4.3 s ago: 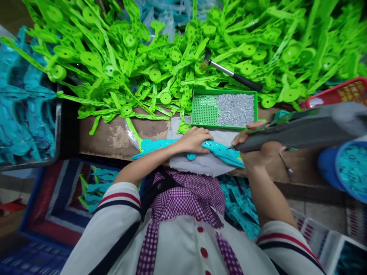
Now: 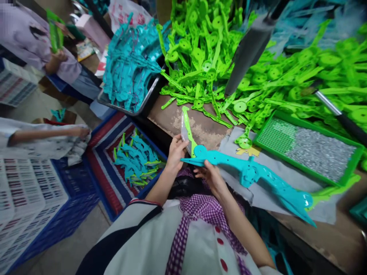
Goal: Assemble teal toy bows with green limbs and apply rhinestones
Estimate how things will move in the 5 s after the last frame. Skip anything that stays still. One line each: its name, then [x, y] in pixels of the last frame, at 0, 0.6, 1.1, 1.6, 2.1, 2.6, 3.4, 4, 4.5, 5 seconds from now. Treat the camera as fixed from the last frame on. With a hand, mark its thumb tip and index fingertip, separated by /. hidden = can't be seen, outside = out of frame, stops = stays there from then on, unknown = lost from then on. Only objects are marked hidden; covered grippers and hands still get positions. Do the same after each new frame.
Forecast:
teal toy bow with green limbs: [249, 170] [253, 171] [256, 171] [262, 178] [258, 171] [259, 163] [252, 167] [244, 170] [240, 168] [236, 153]
left hand: [190, 139]/[184, 134] [192, 141]/[193, 134] [193, 137]/[194, 133] [200, 142]/[200, 136] [193, 148]/[191, 138] [189, 141]/[189, 143] [193, 136]/[191, 137] [196, 132]/[188, 132] [188, 123]/[184, 123] [174, 116]/[172, 118]
right hand: [204, 158]/[198, 158] [206, 155]/[204, 162] [224, 161]/[211, 166] [217, 166]/[209, 167] [212, 162]/[204, 165] [211, 158]/[206, 164] [325, 199]/[324, 195] outside outside outside

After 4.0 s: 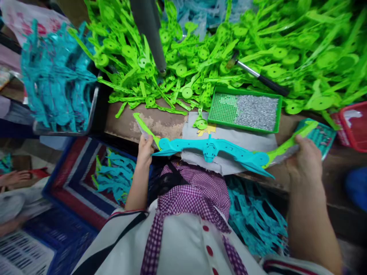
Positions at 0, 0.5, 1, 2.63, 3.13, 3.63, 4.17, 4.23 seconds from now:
teal toy bow with green limbs: [210, 149] [203, 149] [193, 139] [192, 147] stops
left hand: [153, 132]/[150, 134] [143, 127]/[142, 128] [125, 125]/[126, 127] [183, 153]/[201, 142] [186, 157]/[200, 145] [184, 156]/[200, 146] [183, 159]/[202, 148] [183, 160]/[203, 149]
right hand: [293, 135]/[297, 138] [330, 147]/[315, 154] [335, 155]/[303, 143] [235, 156]/[234, 149] outside unknown

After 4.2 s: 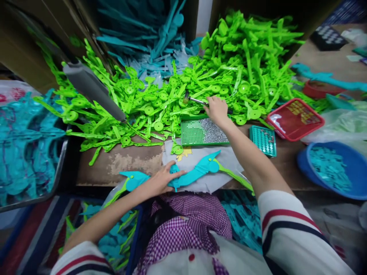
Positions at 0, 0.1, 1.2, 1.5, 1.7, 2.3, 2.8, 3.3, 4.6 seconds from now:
teal toy bow with green limbs: [175, 175] [175, 176] [172, 188] [168, 199] [175, 204] [176, 192] [164, 189] [167, 190] [168, 172]
small hammer with black handle: [206, 105] [206, 106] [261, 170] [250, 175] [251, 179] [251, 179] [251, 179] [251, 179] [267, 173]
left hand: [170, 189]/[185, 172] [171, 190]/[186, 173] [165, 201]/[184, 185] [163, 211]/[180, 194] [171, 220]/[184, 196] [213, 167]/[211, 162] [209, 169]/[207, 161] [208, 188]/[208, 159] [162, 184]/[170, 172]
right hand: [205, 106]/[205, 102] [204, 105]/[204, 102] [253, 171]/[253, 166] [241, 175]/[237, 165] [237, 189]/[234, 175] [235, 176]/[235, 166] [228, 178]/[227, 165] [225, 173]/[224, 165] [264, 177]/[266, 176]

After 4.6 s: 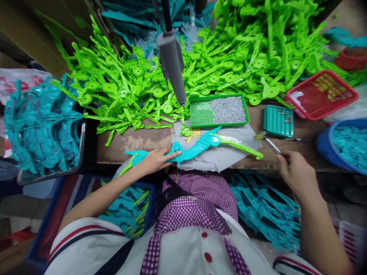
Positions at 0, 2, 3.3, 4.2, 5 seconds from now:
teal toy bow with green limbs: [177, 153] [202, 148] [194, 150] [203, 143] [195, 136]
small hammer with black handle: [279, 152] [211, 160] [170, 164] [250, 90] [233, 88]
left hand: [172, 163]/[179, 153] [165, 163]/[162, 153] [135, 167]/[136, 169] [129, 171]/[125, 167] [114, 153]/[110, 152]
right hand: [276, 156]/[278, 156] [201, 165]/[199, 154] [157, 165]/[154, 157] [238, 93]/[242, 88] [204, 142]/[201, 134]

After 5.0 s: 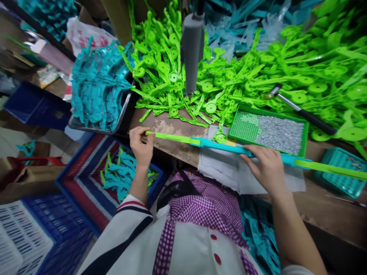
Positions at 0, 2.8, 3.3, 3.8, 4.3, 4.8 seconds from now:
teal toy bow with green limbs: [238, 149] [223, 155] [224, 157] [224, 156] [224, 156] [220, 159]
left hand: [152, 134]/[147, 130] [216, 154]/[210, 154] [216, 154]/[210, 155] unknown
right hand: [241, 157]/[240, 147] outside [255, 162]/[255, 165] [251, 160]/[251, 165] [250, 161]/[250, 164] [346, 208]/[341, 205]

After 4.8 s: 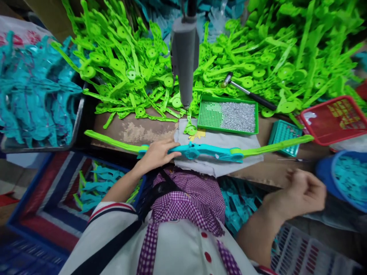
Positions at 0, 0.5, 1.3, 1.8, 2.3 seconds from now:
teal toy bow with green limbs: [192, 151] [194, 149] [196, 150] [195, 139] [196, 136]
left hand: [182, 154]/[182, 147] [182, 154]/[184, 144] [165, 146]/[159, 150] [163, 136]/[164, 141] [149, 137]/[151, 127]
right hand: [285, 167]/[283, 166] [220, 156]/[221, 150] [245, 154]/[243, 144] [236, 147]/[234, 140] [237, 140]/[239, 134]

